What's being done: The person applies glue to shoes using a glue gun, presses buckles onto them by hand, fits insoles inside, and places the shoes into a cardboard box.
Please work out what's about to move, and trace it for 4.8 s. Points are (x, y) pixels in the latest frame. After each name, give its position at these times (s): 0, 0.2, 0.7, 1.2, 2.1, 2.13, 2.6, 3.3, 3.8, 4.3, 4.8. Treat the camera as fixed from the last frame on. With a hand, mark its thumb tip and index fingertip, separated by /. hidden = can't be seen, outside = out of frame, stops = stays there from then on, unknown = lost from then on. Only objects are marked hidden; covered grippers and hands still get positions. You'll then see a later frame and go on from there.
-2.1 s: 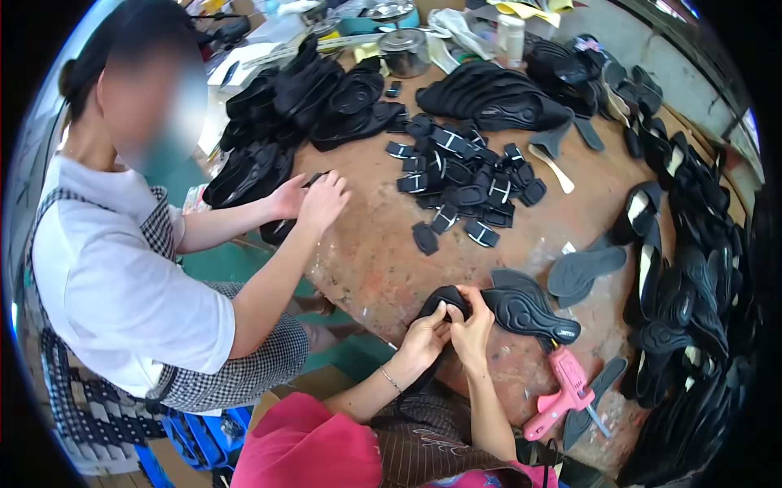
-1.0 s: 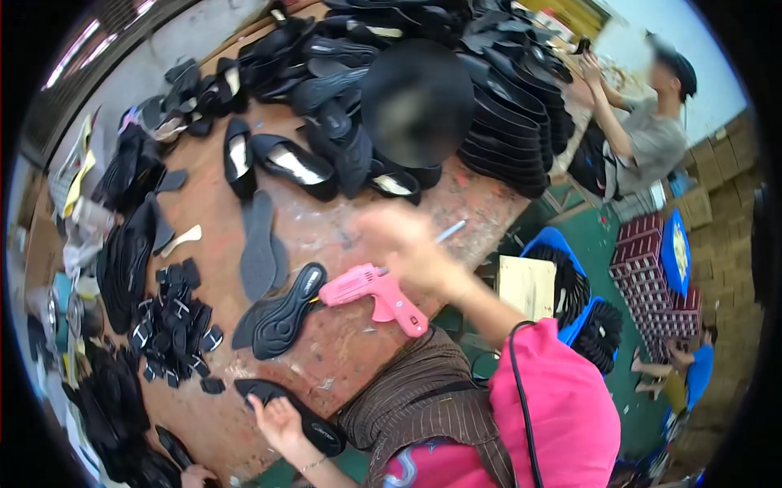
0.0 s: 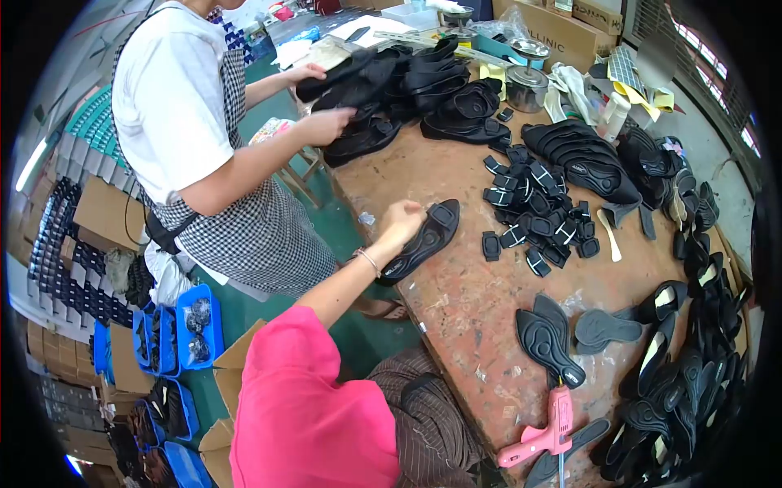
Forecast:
black flat shoe with buckle: (422, 242) (418, 242) (418, 242) (420, 242) (435, 222) (434, 214) (405, 172) stops
stack of nested black shoes: hidden hidden hidden hidden hidden hidden hidden (557, 319) (535, 355) (468, 332) (475, 319)
left hand: (420, 214)/(417, 208) (385, 183)/(380, 160) (395, 180)/(390, 147) (447, 229)/(446, 199) (424, 247)/(421, 199) (423, 238)/(419, 193) (523, 252)/(518, 206) (479, 355)/(474, 278) (455, 354)/(462, 291) (438, 311)/(460, 301) (452, 303)/(476, 290)
right hand: (535, 419)/(566, 415) (532, 418)/(565, 416) (534, 412)/(570, 414) (532, 411)/(571, 415) (527, 411)/(572, 421) (527, 411)/(572, 421) (556, 455)/(592, 486) (539, 420)/(565, 402) (506, 410)/(534, 390) (638, 393)/(659, 379) (644, 376)/(655, 380)

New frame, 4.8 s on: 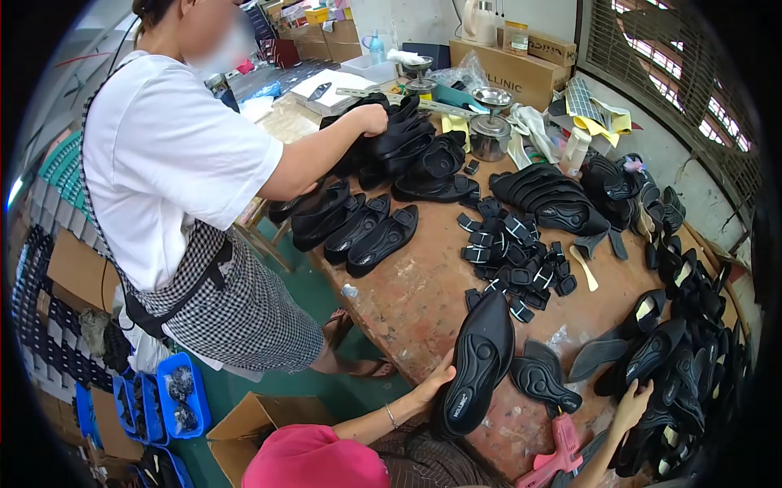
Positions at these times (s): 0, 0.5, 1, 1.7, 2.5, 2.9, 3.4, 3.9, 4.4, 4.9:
pink glue gun: (561, 454) (561, 454) (561, 454) (561, 454) (561, 454) (561, 454) (561, 454) (569, 438) (580, 458) (527, 385)
stack of nested black shoes: (470, 372) (485, 377) (484, 385) (484, 374) hidden hidden hidden hidden hidden hidden
black pointed flat shoe: hidden hidden hidden hidden (478, 371) (484, 368) (502, 342) (482, 337) (450, 346) (434, 342)
black pointed flat shoe: hidden hidden hidden hidden hidden hidden (516, 368) (516, 368) (487, 366) (478, 350)
black pointed flat shoe: hidden hidden hidden hidden hidden (579, 341) (587, 384) (517, 392) (495, 399) (472, 409)
black pointed flat shoe: (479, 360) (494, 366) (502, 367) (506, 355) (558, 356) (604, 328) (579, 343) stops
left hand: (454, 368)/(470, 349) (473, 372)/(473, 346) (477, 387)/(467, 348) (484, 383)/(463, 346) (476, 387)/(453, 348) (468, 368)/(472, 348) (484, 347)/(472, 353) (479, 366)/(474, 342) (464, 412)/(448, 410) (474, 362)/(475, 348)
right hand: (637, 383)/(648, 383) (487, 410)/(512, 376) (482, 420)/(499, 394) (491, 406)/(501, 388) (553, 392)/(565, 380) (604, 348)/(610, 343) (575, 410)/(583, 404) (547, 451)/(558, 449) (554, 479)/(562, 470) (509, 419)/(513, 398)

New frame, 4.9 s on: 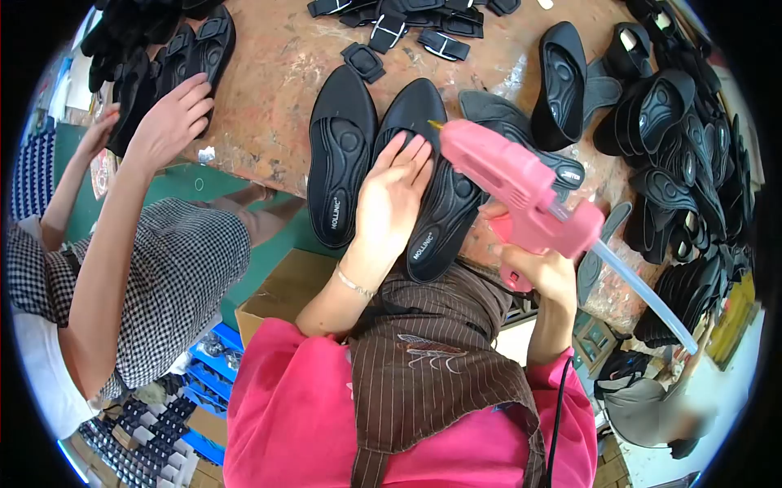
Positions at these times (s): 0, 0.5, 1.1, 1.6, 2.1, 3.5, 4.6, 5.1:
pink glue gun: (519, 195) (464, 146) (481, 150) (501, 170) (569, 214) (553, 225) (644, 285) (583, 271)
black pointed flat shoe: (406, 140) (397, 124) (401, 127) (410, 135) (405, 156) (405, 156) (405, 156) hidden
black pointed flat shoe: (442, 220) (442, 220) (442, 220) (442, 220) (460, 177) (466, 165) (348, 147) (348, 147)
black pointed flat shoe: (561, 83) (561, 83) (561, 83) (561, 83) (561, 83) (561, 83) (524, 11) (461, 211)
left hand: (408, 164)/(402, 135) (407, 150)/(403, 120) (411, 154)/(405, 122) (420, 162)/(411, 128) (461, 213)/(460, 175) (474, 189)/(469, 151) (511, 62)/(517, 57) (484, 292)/(484, 257)
right hand: (505, 251)/(499, 213) (462, 200)/(472, 193) (478, 205)/(489, 193) (496, 217)/(505, 204) (542, 258)/(549, 245) (528, 261)/(534, 259) (590, 300)/(590, 281) (541, 296)/(547, 281)

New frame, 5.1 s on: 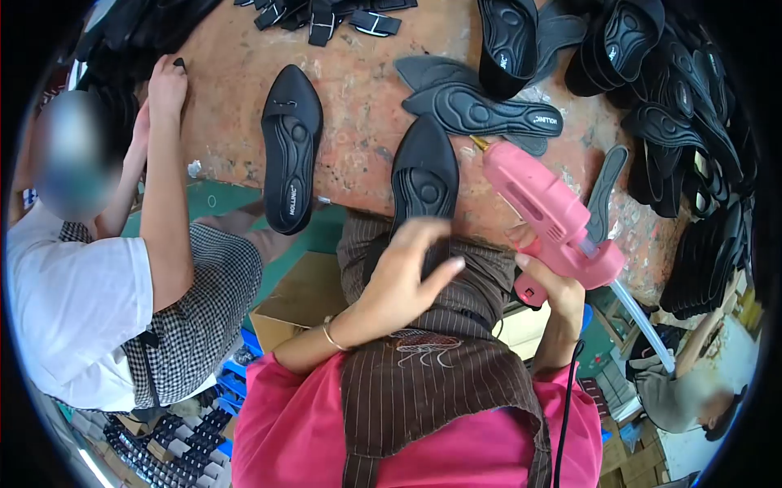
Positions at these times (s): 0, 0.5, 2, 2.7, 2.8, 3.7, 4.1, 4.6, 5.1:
pink glue gun: (550, 220) (496, 212) (584, 211) (619, 236) (633, 249) (502, 200) (499, 190) (514, 199) (599, 209)
black pointed flat shoe: (424, 183) (421, 191) (342, 139) (284, 105) stops
black pointed flat shoe: (507, 43) (507, 43) (507, 43) (507, 43) (492, 25) (422, 171) (425, 170) (428, 170) (405, 158)
left hand: (453, 263)/(447, 226) (439, 194)/(424, 167) (344, 127)/(323, 116) (495, 40)/(466, 15) (471, 29)/(455, 12) (430, 178)/(425, 145) (437, 181)/(428, 148) (437, 178)/(432, 135) (408, 158)/(396, 121)
right hand: (519, 261)/(525, 243) (481, 250)/(489, 243) (564, 259)/(558, 250) (592, 265)/(593, 235) (608, 276)/(614, 250) (486, 239)/(494, 231) (482, 227)/(492, 225) (501, 233)/(506, 229) (583, 259)/(573, 252)

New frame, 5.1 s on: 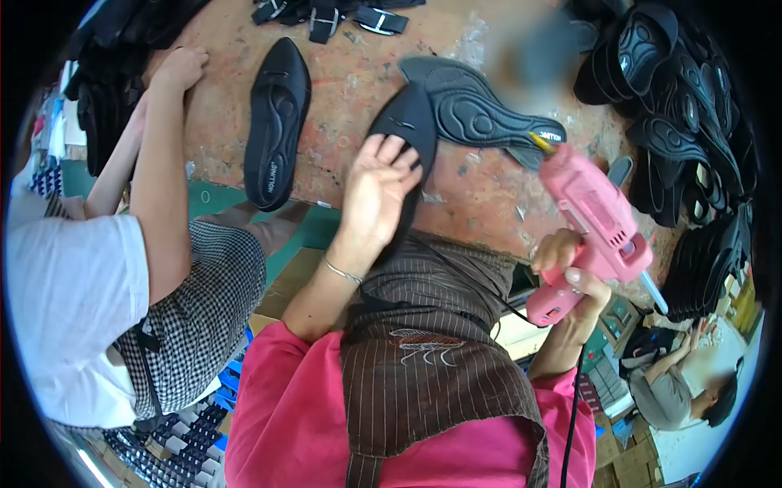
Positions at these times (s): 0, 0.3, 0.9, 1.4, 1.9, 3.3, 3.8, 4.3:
pink glue gun: (593, 226) (602, 238) (658, 294) (576, 256) (503, 229) (581, 242) (609, 244) (652, 296)
black pointed flat shoe: (401, 165) (333, 118) (337, 120) (337, 120) (337, 120) (337, 120) hidden hidden
black pointed flat shoe: (638, 51) (638, 51) (677, 59) (434, 220) (422, 209) (414, 202) (358, 136) (358, 136)
black pointed flat shoe: hidden hidden (623, 61) (623, 61) (623, 61) (623, 61) (623, 61) (629, 44)
left hand: (404, 168)/(391, 129) (326, 101)/(327, 84) (663, 38)/(659, 22) (402, 245)/(399, 221) (436, 212)/(428, 192) (425, 204)/(412, 166) (364, 117)/(335, 84) (617, 34)/(602, 13)
right hand: (574, 275)/(565, 267) (580, 277)/(574, 262) (631, 311)/(632, 292) (549, 295)/(554, 280) (488, 262)/(492, 255) (558, 289)/(552, 282) (583, 285)/(581, 268) (623, 311)/(629, 292)

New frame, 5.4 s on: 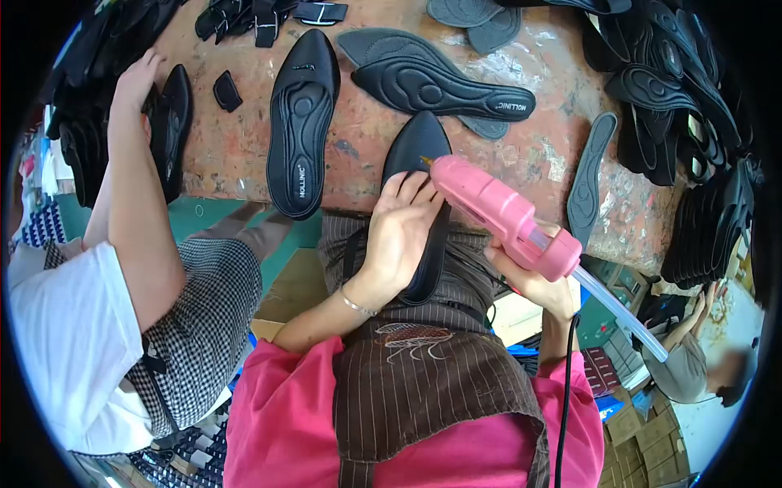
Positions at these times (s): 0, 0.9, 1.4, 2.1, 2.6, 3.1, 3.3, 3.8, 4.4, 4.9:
pink glue gun: (501, 217) (509, 220) (601, 210) (660, 233) (608, 206) (494, 187) (481, 180) (476, 172) (494, 177) (583, 140)
black pointed flat shoe: (415, 201) (418, 201) (364, 152) (277, 107) stops
black pointed flat shoe: hidden hidden outside (596, 0) (422, 156) (389, 161) (386, 159) (384, 156) (389, 158) (391, 159)
left hand: (427, 207)/(420, 170) (427, 200)/(423, 171) (363, 149)/(351, 114) outside (385, 189)/(376, 198) (407, 166)/(398, 140) (413, 170)/(395, 143) (415, 167)/(395, 125) (417, 167)/(396, 115) (415, 172)/(402, 134)
right hand: (490, 253)/(497, 244) (499, 256)/(505, 251) (579, 263)/(571, 250) (634, 261)/(632, 236) (580, 245)/(577, 222) (477, 232)/(484, 223) (467, 221)/(474, 214) (464, 210)/(472, 207) (485, 220)/(490, 215) (593, 142)/(573, 135)

